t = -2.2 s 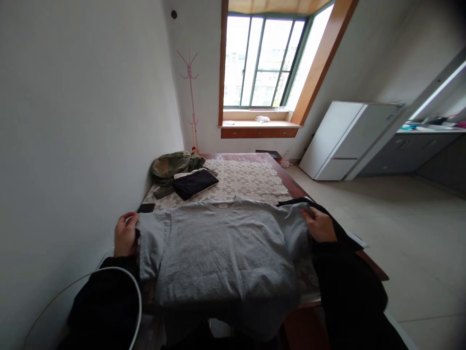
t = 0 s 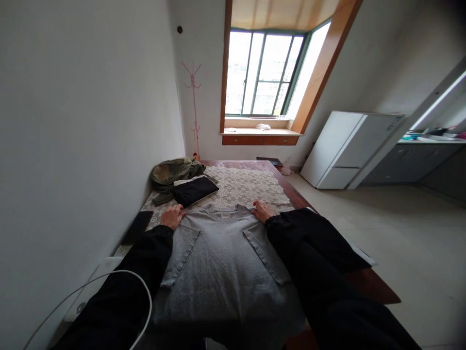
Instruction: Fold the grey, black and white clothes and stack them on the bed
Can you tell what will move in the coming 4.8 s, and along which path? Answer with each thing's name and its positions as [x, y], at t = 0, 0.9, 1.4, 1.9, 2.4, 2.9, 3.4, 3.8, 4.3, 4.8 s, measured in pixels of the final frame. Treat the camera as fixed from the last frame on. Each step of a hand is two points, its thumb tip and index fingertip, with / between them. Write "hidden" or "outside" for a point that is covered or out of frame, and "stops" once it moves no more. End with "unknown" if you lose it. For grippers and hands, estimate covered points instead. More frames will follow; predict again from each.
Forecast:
grey T-shirt: [222, 268] [224, 279] [221, 280] [217, 282] [217, 286] [219, 282] [222, 279] stops
left hand: [185, 212]/[184, 210] [150, 292]/[145, 296] [142, 298]/[130, 299] [137, 295]/[124, 299] [130, 300]/[121, 302] [134, 304]/[131, 298] [141, 288]/[144, 280] [188, 240]/[193, 232] [194, 234]/[194, 224] [184, 235]/[178, 223]
right hand: [253, 209]/[253, 205] [300, 290]/[297, 290] [297, 306]/[290, 297] [293, 308]/[296, 312] [310, 311]/[317, 299] [310, 313]/[314, 315] [316, 305]/[315, 304] [254, 248]/[252, 242] [249, 234]/[251, 234] [258, 236]/[256, 224]

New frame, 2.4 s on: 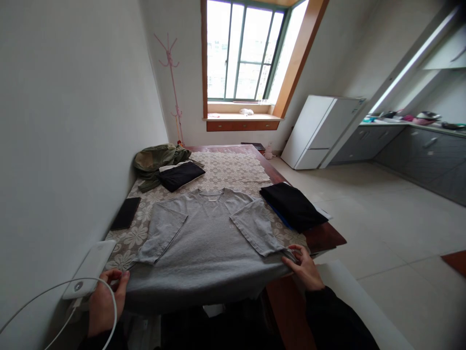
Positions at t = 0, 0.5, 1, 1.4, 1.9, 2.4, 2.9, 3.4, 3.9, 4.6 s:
left hand: [128, 271]/[119, 275] [133, 275]/[129, 271] [138, 262]/[140, 256] [179, 218]/[183, 211] [184, 213]/[183, 205] [175, 215]/[168, 206] [175, 243]/[175, 226] [162, 255]/[167, 252] [163, 223]/[166, 219] [155, 210]/[158, 203]
right hand: [282, 257]/[288, 249] [283, 260]/[286, 261] [287, 252]/[286, 252] [239, 219]/[238, 215] [235, 208]/[236, 208] [242, 209]/[241, 200] [246, 232]/[244, 223] [255, 245]/[250, 246] [258, 209]/[253, 205] [261, 202]/[256, 200]

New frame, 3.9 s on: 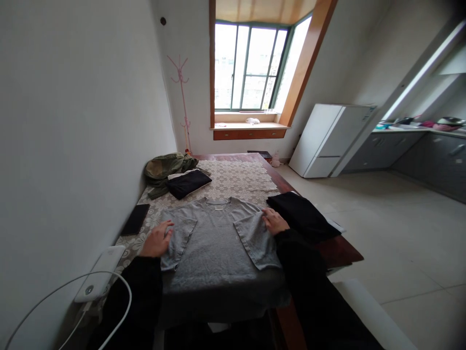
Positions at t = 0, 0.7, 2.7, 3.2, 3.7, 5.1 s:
grey T-shirt: [217, 259] [216, 255] [217, 258] [218, 280] [219, 255] [219, 239]
left hand: [170, 231]/[173, 226] [163, 217]/[166, 210] unknown
right hand: [265, 220]/[261, 215] [268, 212]/[263, 210] [269, 319]/[271, 316] [311, 319]/[302, 306] [308, 250]/[299, 235] [260, 197]/[263, 199]

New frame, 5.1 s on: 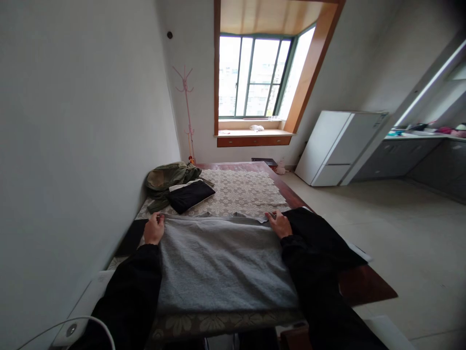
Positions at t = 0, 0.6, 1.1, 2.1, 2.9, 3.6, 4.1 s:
left hand: [162, 217]/[162, 216] [161, 217]/[158, 214] [162, 222]/[167, 219] [162, 221]/[168, 216] [189, 268]/[190, 249] [139, 307]/[136, 305] [142, 300]/[136, 296]
right hand: [268, 213]/[271, 215] [276, 218]/[274, 214] [275, 222]/[275, 223] [272, 220]/[270, 208] [262, 256]/[261, 240] [299, 308]/[303, 298] [301, 290]/[300, 289]

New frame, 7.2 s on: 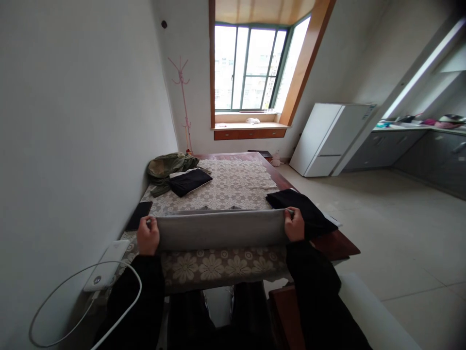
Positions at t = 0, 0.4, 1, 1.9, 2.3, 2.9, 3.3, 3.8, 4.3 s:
grey T-shirt: [221, 231] [220, 226] [221, 224] [222, 227] [218, 227] [215, 227] [214, 225] [233, 218] [251, 222]
left hand: [152, 220]/[152, 219] [169, 209]/[169, 209] [209, 219]/[211, 211] [211, 223]/[212, 211] [177, 222]/[173, 213] [164, 230]/[154, 231] [166, 223]/[162, 220] [251, 232]/[251, 221] [240, 242]/[243, 233]
right hand: [286, 211]/[285, 211] [271, 209]/[270, 208] [236, 218]/[234, 208] [236, 223]/[234, 212] [262, 222]/[263, 211] [260, 222]/[261, 212] [260, 222]/[260, 212] [248, 207]/[238, 210] [275, 220]/[272, 210]

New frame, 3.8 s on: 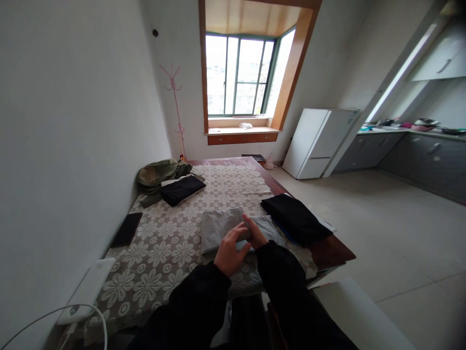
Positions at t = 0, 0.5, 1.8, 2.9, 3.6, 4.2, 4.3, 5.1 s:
grey T-shirt: [227, 229] [246, 232] [245, 235] [257, 281] [281, 178] [294, 214] [294, 215] [300, 218]
left hand: [246, 245]/[246, 232] [236, 254]/[238, 244] [223, 222]/[213, 211] [239, 239]/[240, 235] [229, 225]/[227, 223] [229, 226]/[228, 224] [229, 226]/[228, 224] [210, 215]/[208, 213]
right hand: [243, 217]/[233, 219] [270, 228]/[267, 218] [271, 234]/[276, 222] [297, 306]/[281, 298] [298, 169]/[297, 167] [314, 226]/[309, 222] unknown

